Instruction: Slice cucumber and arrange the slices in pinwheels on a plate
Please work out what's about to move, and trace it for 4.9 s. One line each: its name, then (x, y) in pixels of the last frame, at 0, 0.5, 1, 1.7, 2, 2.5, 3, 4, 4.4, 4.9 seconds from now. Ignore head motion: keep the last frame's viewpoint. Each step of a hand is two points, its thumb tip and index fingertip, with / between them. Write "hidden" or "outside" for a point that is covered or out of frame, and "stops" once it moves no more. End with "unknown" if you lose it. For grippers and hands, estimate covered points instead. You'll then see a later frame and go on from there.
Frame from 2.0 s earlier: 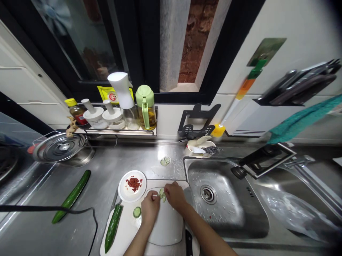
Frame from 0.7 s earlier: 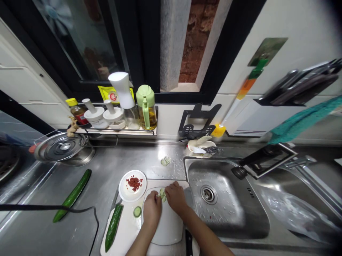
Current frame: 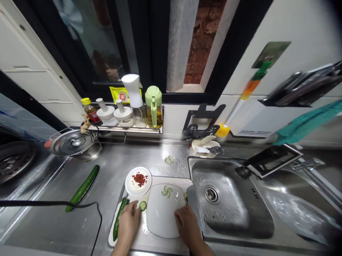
twisted cucumber slice: hidden (143, 206) (143, 206) (167, 213) (169, 217) (175, 214) (179, 211) stops
left hand: (138, 207)/(138, 202) (140, 208)/(141, 204) (142, 206)/(142, 209) (165, 208)/(163, 212) (170, 209)/(170, 214) (172, 214)/(170, 213) (172, 211)/(175, 213) (172, 210)/(175, 212) (172, 209)/(176, 212) (171, 208)/(174, 209)
right hand: (178, 215)/(175, 218) (176, 221)/(173, 224) (174, 219)/(171, 223) (170, 212)/(169, 214) (172, 216)/(171, 217) (182, 212)/(180, 213) (186, 207)/(183, 208) (188, 223)/(181, 209) (188, 223)/(182, 208) (185, 222)/(181, 209)

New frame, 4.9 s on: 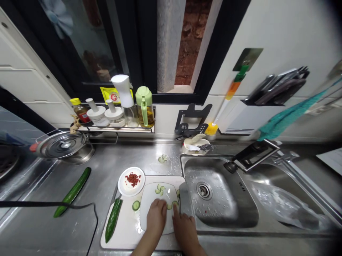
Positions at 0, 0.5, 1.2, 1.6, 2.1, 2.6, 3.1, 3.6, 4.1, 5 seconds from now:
twisted cucumber slice: hidden (137, 205) (137, 205) (137, 205) (137, 205) (137, 205) (136, 205) (149, 210) (159, 209) (171, 211)
left hand: (164, 204)/(167, 205) (133, 206)/(133, 201) (133, 205)/(135, 206) (133, 204)/(135, 199) (133, 205)/(138, 202) (134, 206)/(137, 206) (133, 206)/(134, 207) (149, 207)/(149, 209) (158, 201)/(157, 209) (170, 207)/(168, 207)
right hand: (178, 217)/(174, 205) (174, 220)/(170, 209) (172, 221)/(168, 211) (171, 221)/(167, 212) (172, 222)/(168, 212) (172, 222)/(167, 213) (167, 221)/(163, 221) (158, 211)/(153, 205) (164, 210)/(160, 206) (178, 218)/(174, 218)

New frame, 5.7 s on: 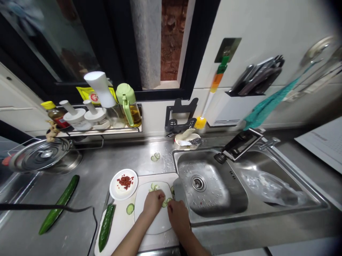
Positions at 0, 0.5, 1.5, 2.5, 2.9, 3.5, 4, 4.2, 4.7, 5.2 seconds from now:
twisted cucumber slice: hidden hidden hidden (131, 207) (130, 207) (130, 208) (144, 215) (147, 214) (153, 215) (156, 218)
left hand: (162, 198)/(165, 200) (162, 198)/(165, 199) (133, 203)/(136, 201) (125, 210)/(128, 212) (126, 210)/(127, 212) (126, 213)/(127, 214) (144, 215)/(141, 214) (149, 212)/(146, 211) (151, 204)/(150, 213) (153, 213)/(154, 211)
right hand: (171, 206)/(168, 208) (172, 207)/(168, 207) (172, 211)/(169, 214) (166, 218)/(163, 221) (161, 217)/(158, 221) (161, 218)/(157, 222) (151, 215)/(147, 212) (152, 213)/(151, 215) (158, 216)/(156, 218) (161, 221)/(160, 224)

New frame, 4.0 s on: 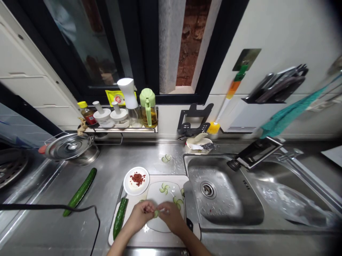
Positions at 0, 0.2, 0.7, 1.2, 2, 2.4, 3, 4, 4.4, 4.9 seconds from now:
twisted cucumber slice: (156, 213) (159, 211) (165, 213) (167, 217) (165, 223) stops
twisted cucumber slice: hidden hidden hidden hidden hidden hidden hidden (142, 203) (142, 204) (151, 209)
left hand: (156, 212)/(153, 211) (161, 210)/(158, 209) (163, 203)/(161, 211) (164, 212)/(165, 210) (160, 214)/(162, 214) (161, 215)/(163, 221) (161, 214)/(164, 220) (139, 206)/(141, 203) (139, 207)/(141, 208) (150, 208)/(149, 208)
right hand: (162, 213)/(158, 210) (164, 211)/(162, 213) (170, 215)/(168, 217) (172, 221)/(170, 223) (172, 226)/(167, 228) (171, 233)/(164, 228) (171, 235)/(164, 229) (176, 226)/(170, 225) (176, 226)/(170, 225) (164, 214)/(160, 210)

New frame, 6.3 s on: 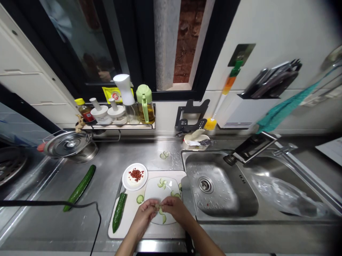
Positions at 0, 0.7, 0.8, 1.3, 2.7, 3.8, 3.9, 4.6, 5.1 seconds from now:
twisted cucumber slice: (159, 207) (161, 210) (161, 210) (162, 211) (159, 214) stops
twisted cucumber slice: hidden hidden hidden hidden (140, 199) (142, 201) (146, 202) (152, 204) (152, 200)
left hand: (158, 205)/(158, 203) (157, 213)/(159, 212) (156, 214)/(159, 213) (157, 214)/(159, 218) (136, 202)/(136, 198) (142, 200)/(139, 202) (145, 201)/(142, 202) (151, 193)/(151, 202) (152, 199)/(151, 198)
right hand: (161, 207)/(161, 208) (168, 207)/(165, 210) (167, 207)/(165, 210) (167, 207)/(165, 210) (171, 211)/(170, 215) (164, 207)/(160, 208) (159, 203)/(156, 201) (155, 200)/(154, 201) (157, 198)/(155, 200)

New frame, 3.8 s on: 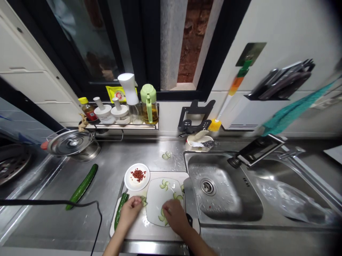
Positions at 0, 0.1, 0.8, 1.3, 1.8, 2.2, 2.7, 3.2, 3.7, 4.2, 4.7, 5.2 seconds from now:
twisted cucumber slice: (144, 202) (148, 203) (155, 206) (155, 202) (153, 199) stops
thin cucumber slice: hidden hidden hidden hidden hidden hidden hidden hidden (142, 200) (143, 199) (146, 202) (153, 204)
left hand: (144, 201)/(141, 203) (148, 202)/(144, 204) (154, 194)/(153, 203) (155, 201)/(154, 199) (149, 199)/(149, 201) (147, 199)/(149, 202) (147, 199)/(149, 199) (148, 198)/(149, 199) (137, 201)/(137, 197) (139, 201)/(140, 202) (143, 202)/(142, 203) (152, 200)/(150, 208)
right hand: (166, 209)/(163, 210) (162, 205)/(158, 202) (158, 202)/(157, 203) (159, 200)/(158, 202) (160, 195)/(157, 197) (157, 194)/(155, 198) (158, 198)/(158, 201) (159, 203)/(157, 203) (163, 206)/(161, 206) (163, 210)/(160, 210) (157, 205)/(151, 202) (157, 202)/(155, 206)

